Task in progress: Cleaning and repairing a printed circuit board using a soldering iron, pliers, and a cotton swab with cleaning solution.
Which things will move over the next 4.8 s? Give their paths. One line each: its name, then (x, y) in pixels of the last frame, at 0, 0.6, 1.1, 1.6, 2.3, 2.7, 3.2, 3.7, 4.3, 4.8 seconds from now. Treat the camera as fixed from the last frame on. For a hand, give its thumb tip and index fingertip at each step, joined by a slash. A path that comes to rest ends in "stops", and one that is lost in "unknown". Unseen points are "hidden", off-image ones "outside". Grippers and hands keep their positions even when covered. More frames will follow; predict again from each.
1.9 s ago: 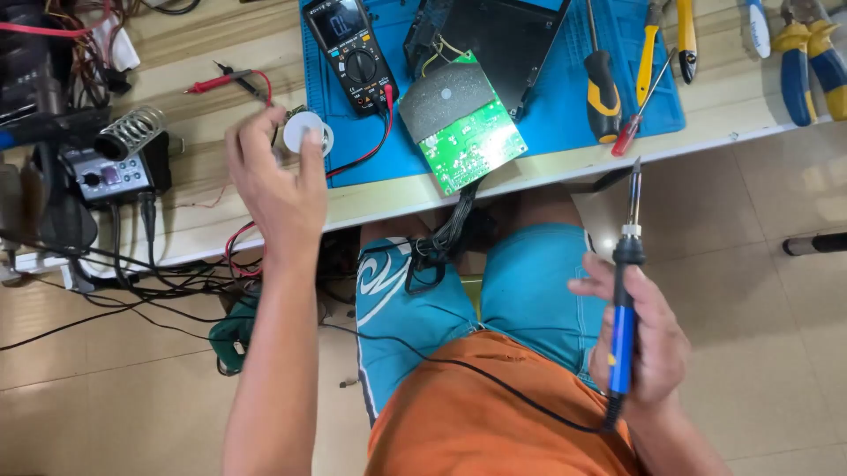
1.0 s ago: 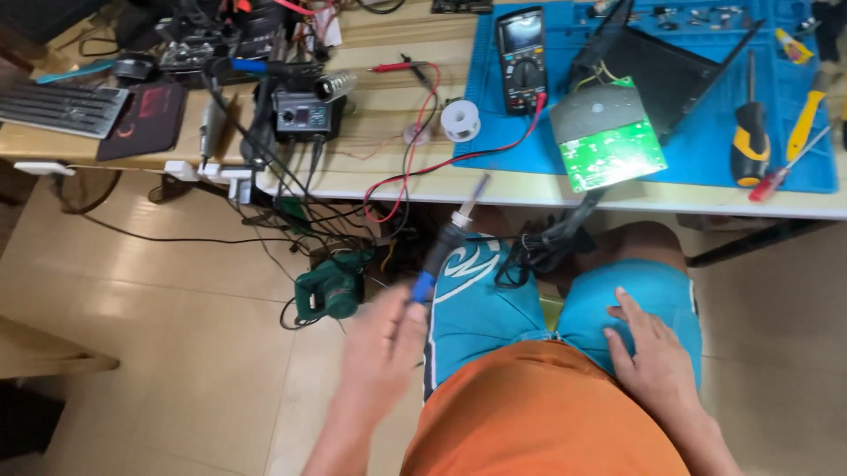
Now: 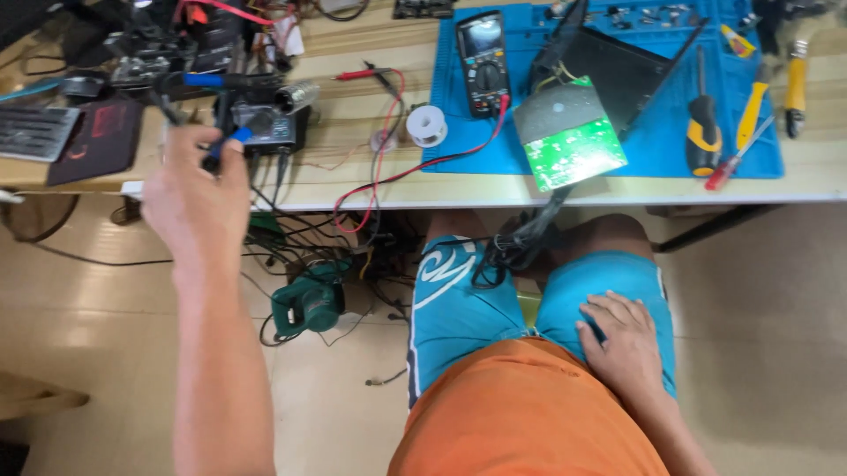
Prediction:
blue-handled soldering iron: (251, 130) (265, 118) (271, 114) stops
green circuit board: (569, 134) (569, 134) (569, 134) (563, 132) (527, 114) (519, 116) (520, 119) (524, 117) (547, 134) (565, 136)
left hand: (227, 145)/(213, 136) (254, 131)/(237, 127) (430, 193)/(416, 171) (565, 136)/(515, 136) (552, 129)/(486, 114) (552, 128)/(486, 117) (548, 135)/(486, 121) (557, 132)/(490, 119) (535, 156)/(511, 140) (548, 158)/(534, 138)
right hand: (581, 324)/(582, 307) (578, 329)/(580, 312) (606, 270)/(600, 252) (605, 180)/(613, 143) (562, 166)/(552, 133) (539, 155)/(530, 151) (540, 152)/(533, 150) (540, 155)/(532, 154) (611, 191)/(599, 183) outside

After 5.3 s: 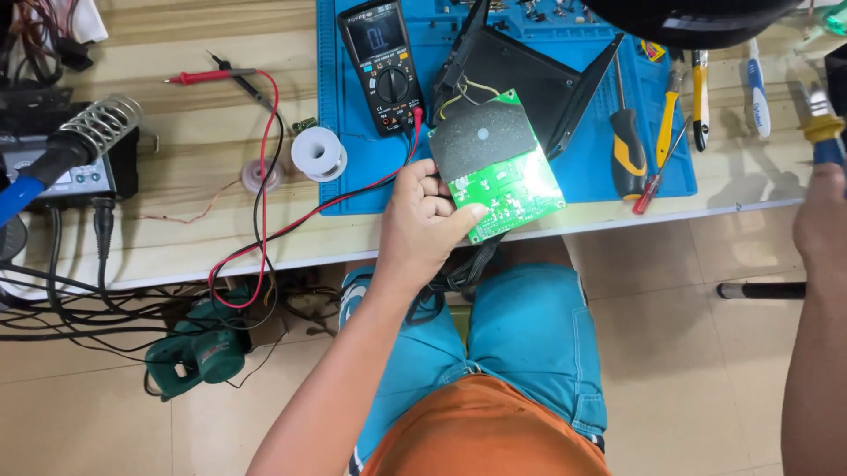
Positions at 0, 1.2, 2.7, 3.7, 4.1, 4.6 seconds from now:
blue and yellow cutting pliers: (826, 135) (586, 206) (583, 206) (632, 251) (582, 210) (574, 207)
left hand: (477, 209)/(443, 164) (499, 230)/(440, 165) (504, 233)/(444, 164) stops
right hand: (841, 164)/(824, 163) (621, 209)/(623, 213) (627, 218)/(628, 220) (659, 270)/(642, 252) (601, 207)/(603, 210) (590, 206)/(600, 206)

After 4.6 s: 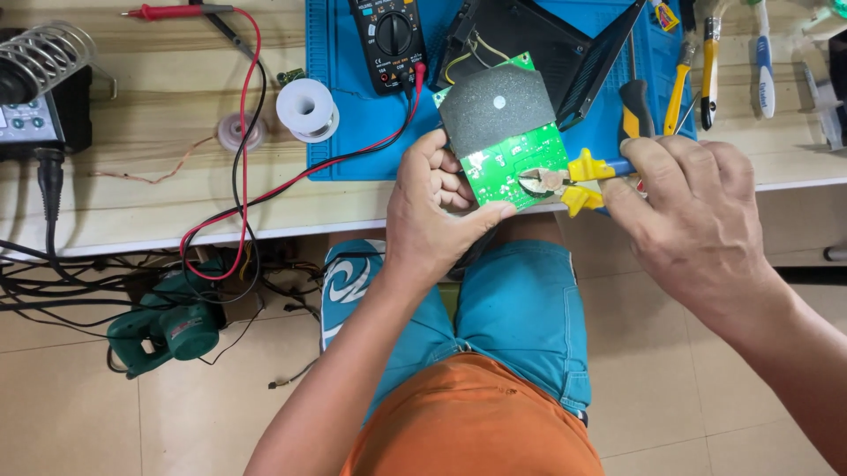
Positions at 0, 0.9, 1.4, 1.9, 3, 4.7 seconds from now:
green circuit board: (506, 135) (505, 137) (505, 132) (505, 134) (522, 145) (522, 145)
blue and yellow cutting pliers: (593, 182) (600, 177) (625, 369) (694, 279) (716, 118) (726, 120)
left hand: (511, 212)/(445, 133) (509, 209)/(448, 132) (499, 195)/(439, 121) (484, 190)/(425, 126) (409, 179)/(390, 154) unknown
right hand: (602, 183)/(616, 183) (654, 168)/(647, 193) (621, 386)/(619, 366) (697, 307)/(696, 303) (757, 129)/(782, 101) outside

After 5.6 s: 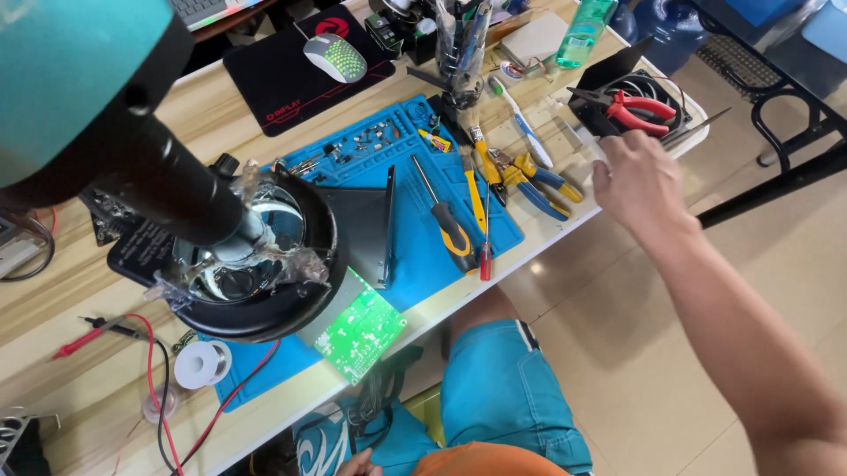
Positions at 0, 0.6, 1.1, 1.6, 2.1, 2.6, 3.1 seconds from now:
white cotton swab: hidden hidden (572, 126) (543, 351) (531, 439) outside outside
right hand: (597, 161)/(604, 142) (604, 144)/(592, 141) (603, 149)/(589, 152) (526, 376)/(525, 371) (524, 458)/(524, 457) outside/(543, 468) (536, 467)/outside

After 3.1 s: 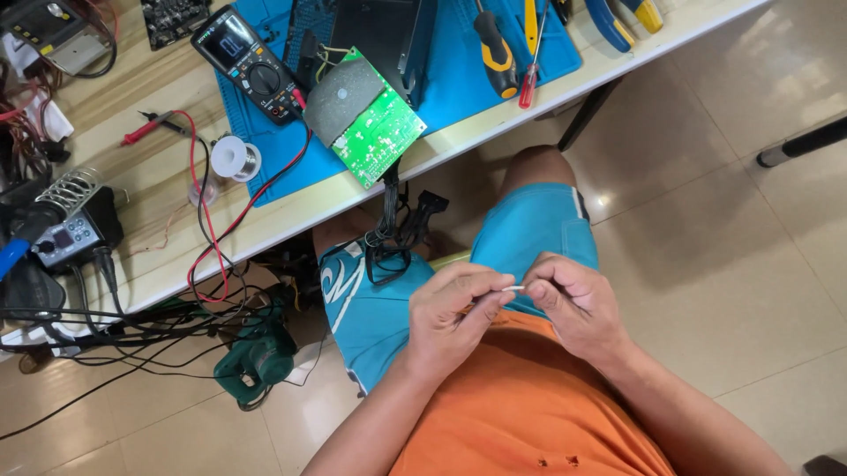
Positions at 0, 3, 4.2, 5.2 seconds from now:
white cotton swab: (513, 288) (636, 157) (561, 175) (590, 158)
clear glass bottle: hidden (549, 144) (588, 179) (566, 216)
small metal bottle cap: hidden hidden (597, 194) (582, 218)
left hand: (507, 289)/(511, 279) (540, 143)/(534, 144) (615, 191)/(596, 193) (559, 216)/(568, 189)
right hand: (530, 280)/(526, 298) (642, 171)/(637, 170) (559, 182)/(558, 189) (590, 175)/(577, 175)

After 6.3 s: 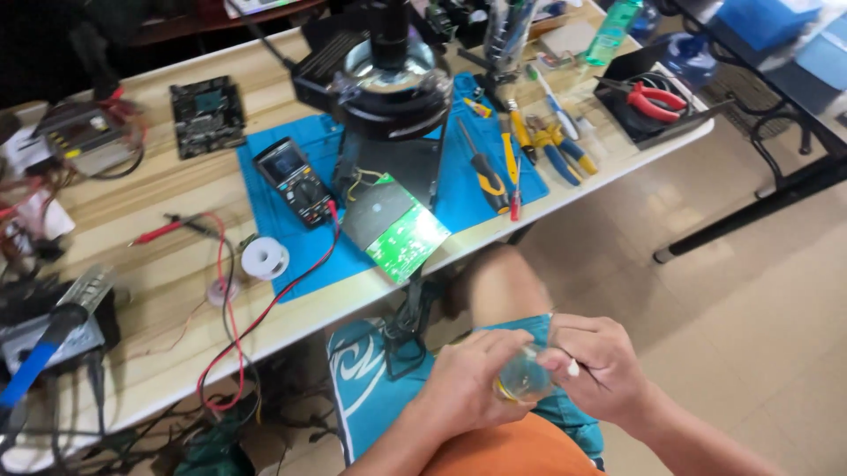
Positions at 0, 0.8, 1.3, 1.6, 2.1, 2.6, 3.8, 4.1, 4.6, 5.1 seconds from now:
white cotton swab: (573, 366) (599, 136) (627, 141) (617, 127) (663, 122) (499, 291) (422, 312) (423, 309) (423, 314) (419, 305)
clear glass bottle: (527, 374) (496, 332) (510, 322) (487, 359) (452, 373) (407, 333) (394, 327) (395, 325) (398, 328) (391, 324)
left hand: (530, 402)/(529, 342) (511, 332)/(499, 323) (538, 316)/(502, 296) (532, 369)/(484, 323) (490, 395)/(447, 331) (425, 353)/(394, 300) (372, 356)/(366, 303) (362, 358)/(362, 300) (366, 367)/(364, 307) (374, 362)/(358, 308)
right hand: (547, 353)/(573, 371) (592, 129)/(611, 153) (612, 133)/(643, 165) (603, 119)/(629, 148) (671, 136)/(675, 135) (520, 283)/(514, 282) (447, 302)/(449, 299) (447, 302)/(463, 293) (448, 309)/(467, 306) (452, 292)/(454, 283)

